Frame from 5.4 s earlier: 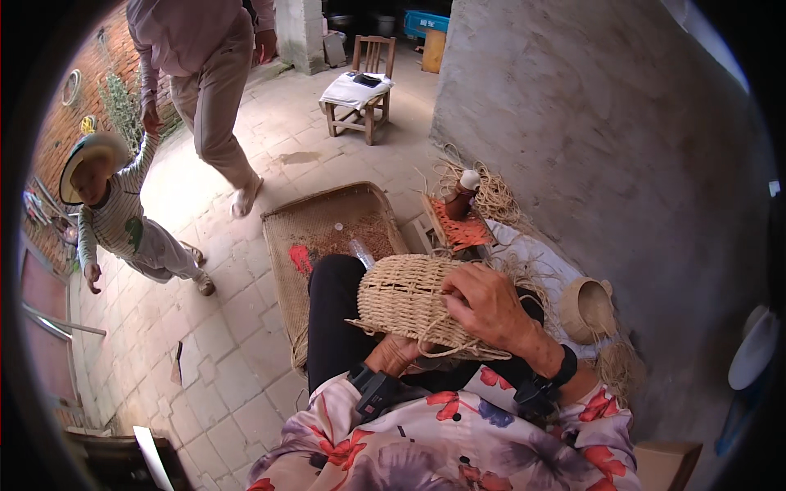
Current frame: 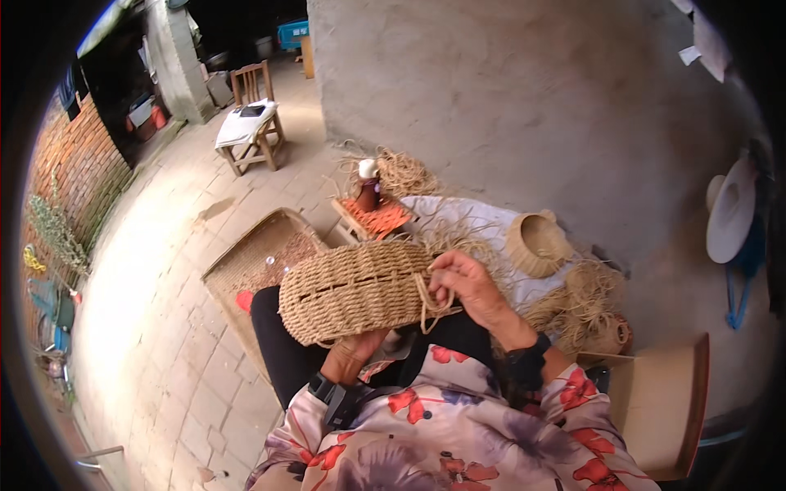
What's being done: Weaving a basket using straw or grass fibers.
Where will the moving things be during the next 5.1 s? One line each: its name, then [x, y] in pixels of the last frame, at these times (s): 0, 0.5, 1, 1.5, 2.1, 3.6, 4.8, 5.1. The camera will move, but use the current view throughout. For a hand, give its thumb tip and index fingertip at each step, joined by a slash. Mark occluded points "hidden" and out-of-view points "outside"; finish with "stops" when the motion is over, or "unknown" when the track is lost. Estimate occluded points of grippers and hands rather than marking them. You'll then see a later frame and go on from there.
oval woven straw basket: [362, 292] [350, 298] [353, 308] [353, 302] [351, 300] [353, 290] [374, 286] [372, 283]
twisted straw weaving cord: [432, 303] [429, 288] [427, 291] [423, 301] [423, 306] [423, 320] [370, 243] [159, 303]
left hand: [364, 308]/[384, 292] [345, 314]/[363, 300] [374, 347]/[376, 326] [373, 334]/[372, 316] [371, 325]/[380, 311] [389, 319]/[402, 305] [358, 267]/[358, 286] [112, 310]/[120, 318]
right hand: [437, 274]/[434, 269] [422, 261]/[419, 257] [415, 270]/[417, 263] [411, 280]/[413, 270] [407, 279]/[403, 268] [393, 267]/[393, 268] [404, 332]/[410, 316] [400, 329]/[407, 321]

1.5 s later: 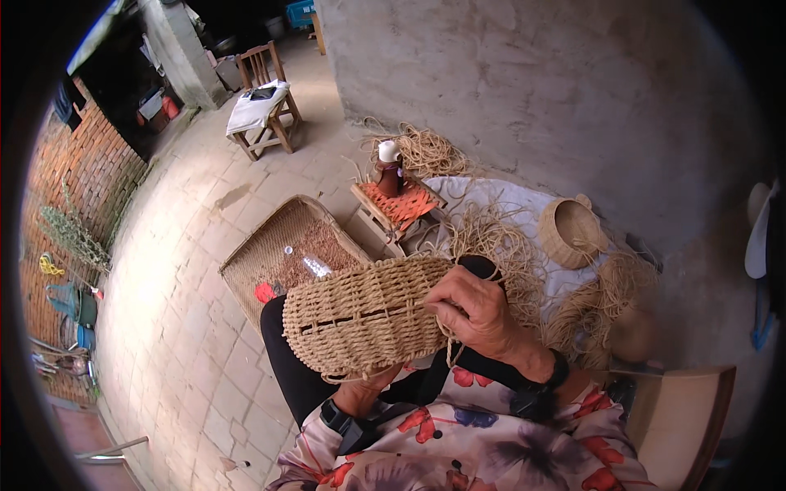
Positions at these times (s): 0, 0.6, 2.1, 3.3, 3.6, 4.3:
oval woven straw basket: [370, 315] [368, 314] [368, 309] [391, 310] [390, 303] [410, 297]
twisted straw weaving cord: [447, 334] [447, 341] [445, 366] [384, 268] [169, 314] [366, 314]
left hand: [392, 345]/[393, 323] [390, 338]/[401, 319] [410, 337]/[424, 321] [369, 300]/[371, 316] [122, 327]/[131, 334] [352, 313]/[353, 303]
right hand: [434, 307]/[436, 298] [429, 307]/[425, 297] [411, 300]/[411, 306] [424, 365]/[432, 351] [420, 357]/[428, 352] [406, 351]/[413, 344]

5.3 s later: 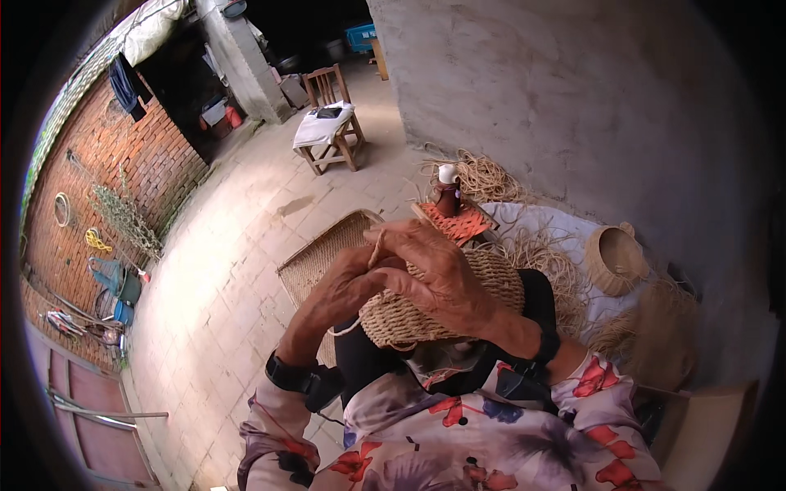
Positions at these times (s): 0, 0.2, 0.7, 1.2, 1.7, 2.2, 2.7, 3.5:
twisted straw weaving cord: [376, 249] [384, 241] [450, 269] [433, 270] [422, 264] [417, 260] [405, 256] [411, 270]
left hand: [395, 261]/[399, 265] [395, 279]/[393, 266] [435, 336]/[452, 336] [438, 335]/[452, 319] [434, 321]/[448, 304] [413, 304]/[434, 287] [425, 307]/[438, 287] [425, 334]/[432, 313]
right hand: [379, 268]/[374, 235] [382, 253]/[370, 249] [504, 246]/[494, 237] [464, 289]/[462, 286] [449, 287]/[450, 281] [437, 294]/[436, 288] [420, 293]/[420, 287] [425, 292]/[414, 275]

